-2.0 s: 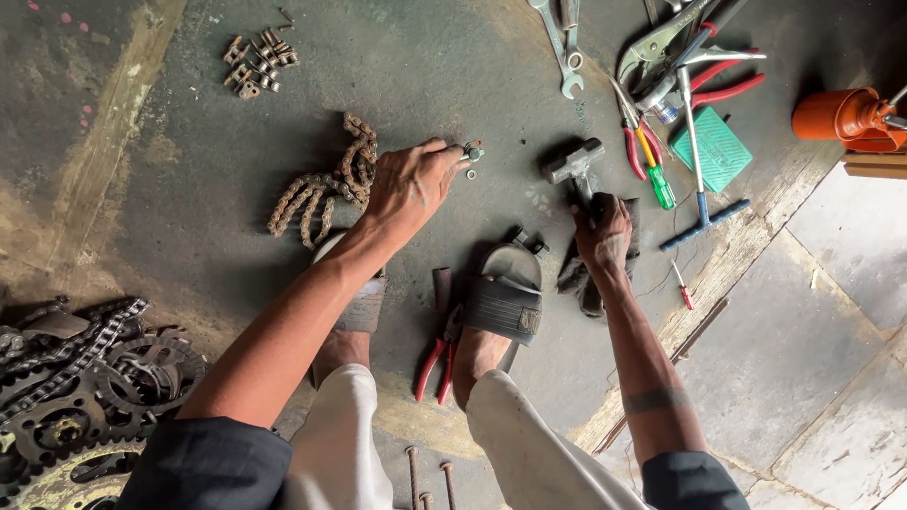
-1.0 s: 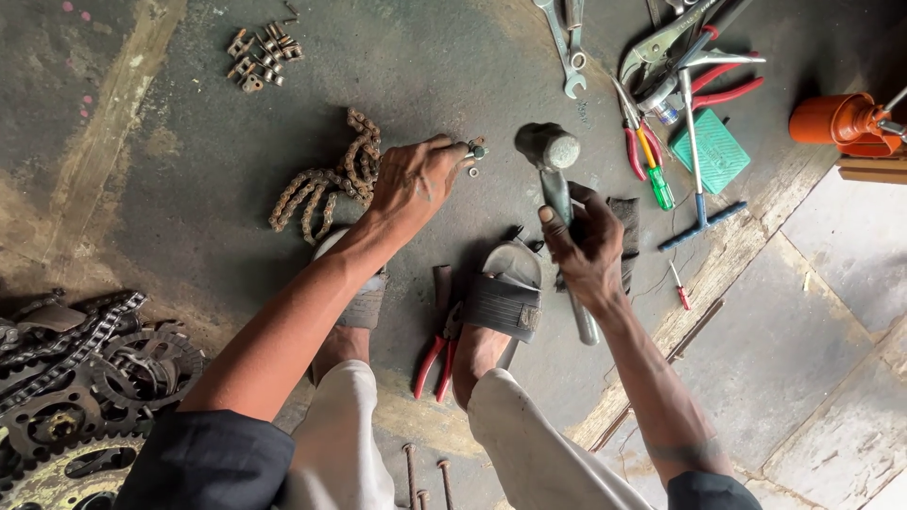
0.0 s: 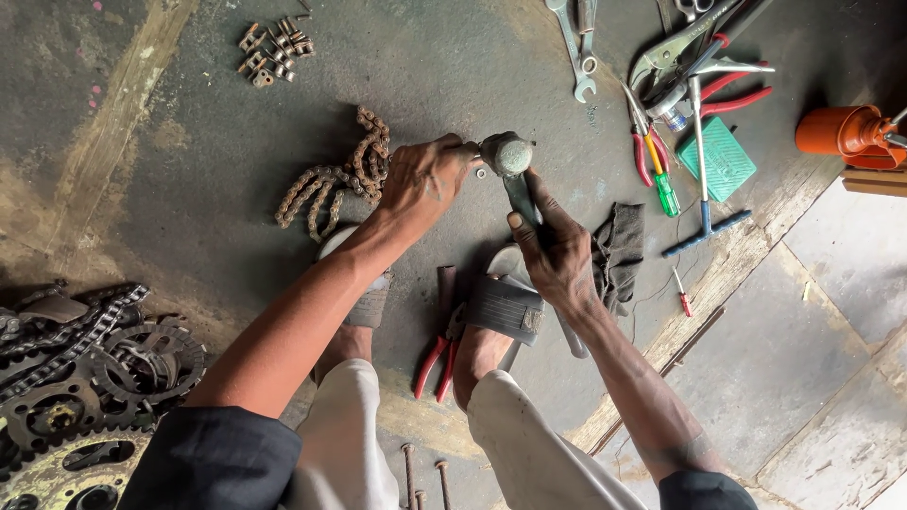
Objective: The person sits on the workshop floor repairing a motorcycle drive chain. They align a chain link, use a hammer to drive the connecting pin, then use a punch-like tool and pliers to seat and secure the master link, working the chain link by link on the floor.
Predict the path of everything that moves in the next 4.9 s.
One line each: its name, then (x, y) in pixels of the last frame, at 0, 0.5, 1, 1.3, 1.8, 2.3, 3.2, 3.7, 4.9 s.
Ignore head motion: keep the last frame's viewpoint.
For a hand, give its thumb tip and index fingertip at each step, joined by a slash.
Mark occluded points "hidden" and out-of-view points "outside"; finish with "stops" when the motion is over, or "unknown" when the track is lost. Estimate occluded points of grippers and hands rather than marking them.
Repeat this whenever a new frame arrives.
steel hammer: (529, 217) (530, 217) (531, 216) (528, 214) (529, 215) (529, 215) (531, 216) (529, 217) (575, 220)
metal chain punch tool with sliding handle: (475, 149) (476, 150) (474, 148) (473, 148) (474, 149) (472, 149) (473, 149) (473, 150) (419, 331)
left hand: (467, 157)/(465, 156) (465, 158)/(467, 153) (466, 156)/(464, 153) (467, 155)/(465, 151) (467, 157)/(464, 156) (465, 158)/(463, 157) (464, 160)/(460, 162) (464, 162)/(460, 164) (434, 208)/(424, 210)
right hand: (512, 221)/(534, 174) (513, 224)/(534, 177) (514, 221)/(536, 174) (513, 222)/(533, 175) (513, 218)/(533, 173) (515, 217)/(533, 173) (515, 219)/(535, 174) (516, 219)/(535, 174) (561, 223)/(580, 193)

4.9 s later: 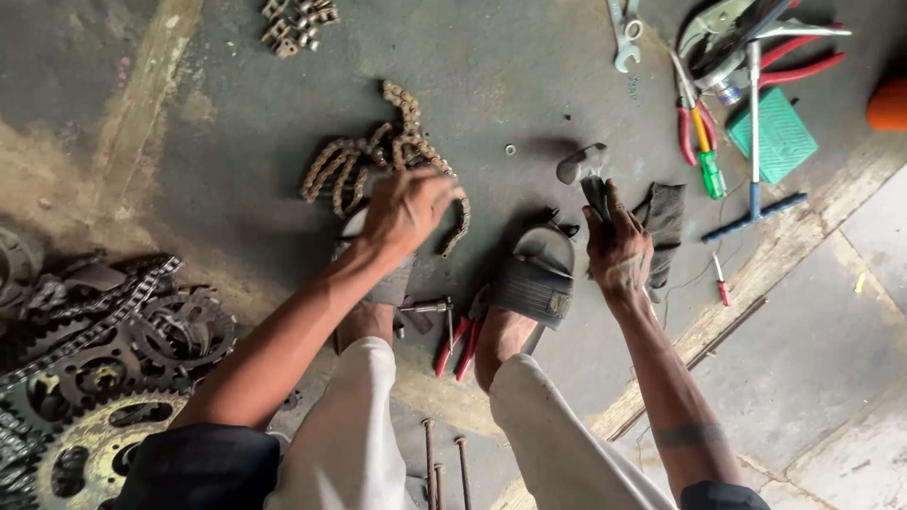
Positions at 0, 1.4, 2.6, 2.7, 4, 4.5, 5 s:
steel hammer: (602, 210) (590, 232) stops
rusty drive chain: (383, 156) (381, 161) (375, 154) (374, 154) (387, 142) (328, 165) (302, 154)
left hand: (455, 188)/(445, 191) (467, 181)/(470, 180) (466, 153)/(478, 143) (464, 153)/(477, 144) (404, 186)/(366, 104) (264, 178)/(314, 153) (401, 179)/(408, 151)
right hand: (587, 211)/(611, 181) (432, 338)/(407, 329) (483, 174)/(506, 153) (483, 175)/(510, 149) (516, 170)/(517, 160) (501, 177)/(494, 166) (501, 177)/(501, 165)

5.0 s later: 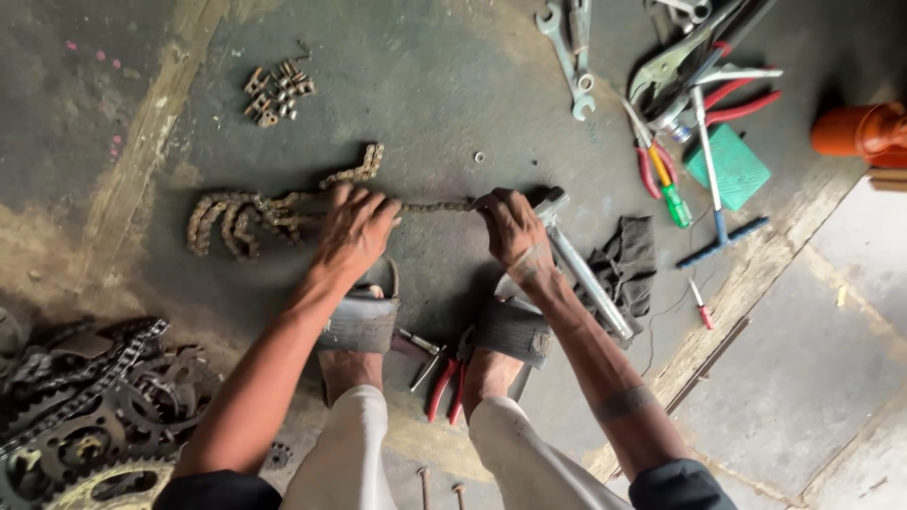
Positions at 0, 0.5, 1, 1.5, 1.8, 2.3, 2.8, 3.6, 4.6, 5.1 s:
metal chain punch tool with sliding handle: (427, 350) (427, 350) (427, 350) (427, 350) (427, 350) (433, 362) (477, 234) (502, 185) (507, 201) (509, 207)
left hand: (392, 222)/(395, 196) (393, 201)/(409, 179) (393, 201)/(407, 181) (394, 208)/(405, 188) (406, 214)/(408, 194) (446, 339)/(462, 330) (487, 249)/(486, 228) (491, 187)/(491, 170) (495, 206)/(497, 180) (493, 212)/(495, 185)
right hand: (484, 210)/(483, 199) (496, 204)/(491, 189) (492, 201)/(489, 188) (491, 202)/(488, 190) (493, 201)/(488, 190) (491, 201)/(489, 191) (491, 201)/(489, 189) (492, 203)/(491, 194) (499, 203)/(493, 193) (502, 204)/(494, 193)

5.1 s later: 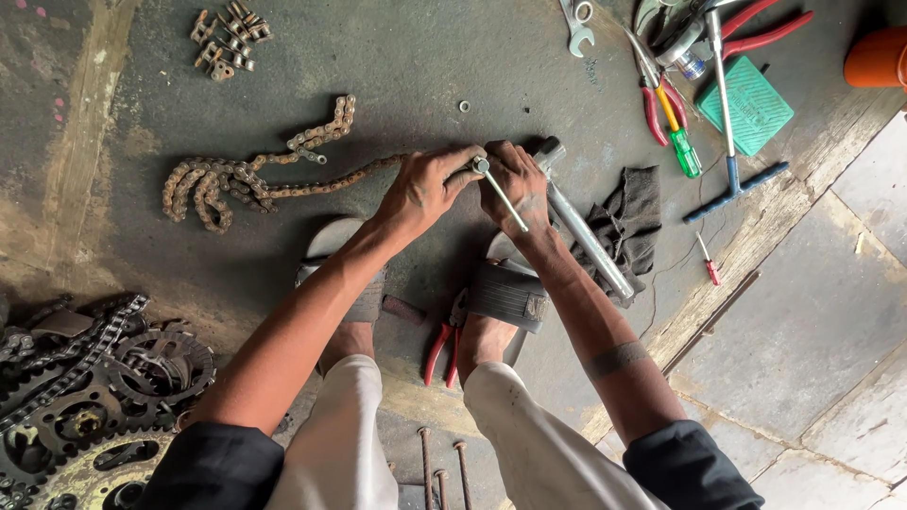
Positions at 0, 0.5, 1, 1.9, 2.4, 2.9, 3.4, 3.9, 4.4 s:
steel hammer: (570, 215) (570, 215) (570, 215) (562, 205) (515, 233) (511, 233) (515, 232) (516, 232) (554, 236)
rusty drive chain: (276, 177) (270, 181) (266, 182) (222, 186) stops
metal chain punch tool with sliding handle: (488, 174) (487, 180) (482, 178) (479, 177) (463, 168) (462, 170) (461, 169) (461, 169) (478, 178)
right hand: (487, 169)/(479, 157) (486, 170)/(481, 158) (487, 169)/(479, 159) (548, 196)/(559, 198) (496, 229)/(511, 184) (488, 228)/(506, 181) (490, 229)/(512, 182) (491, 229)/(510, 183) (522, 242)/(537, 220)

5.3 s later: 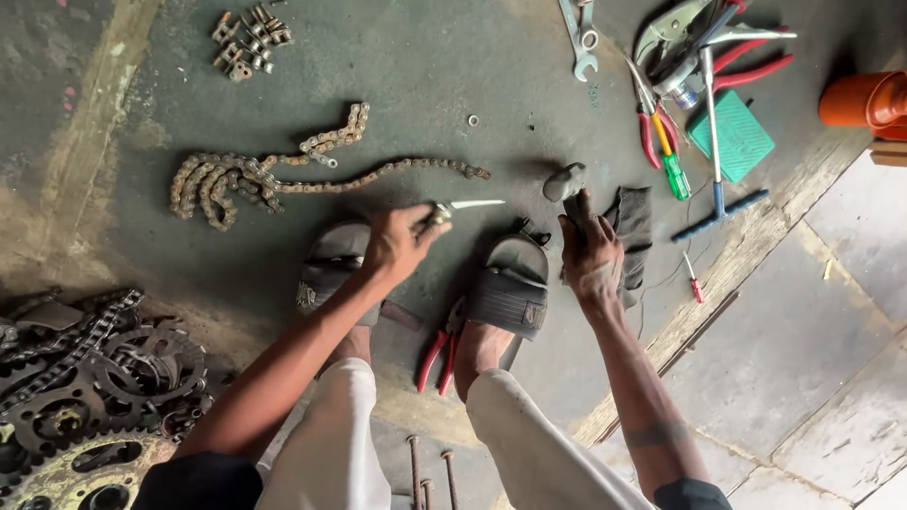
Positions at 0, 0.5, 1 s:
metal chain punch tool with sliding handle: (448, 210) (457, 200) (444, 185)
left hand: (444, 220)/(439, 215) (457, 217)/(443, 204) (426, 144)/(409, 131)
right hand: (563, 219)/(585, 187) (573, 213)/(584, 183) (555, 135)/(576, 121)

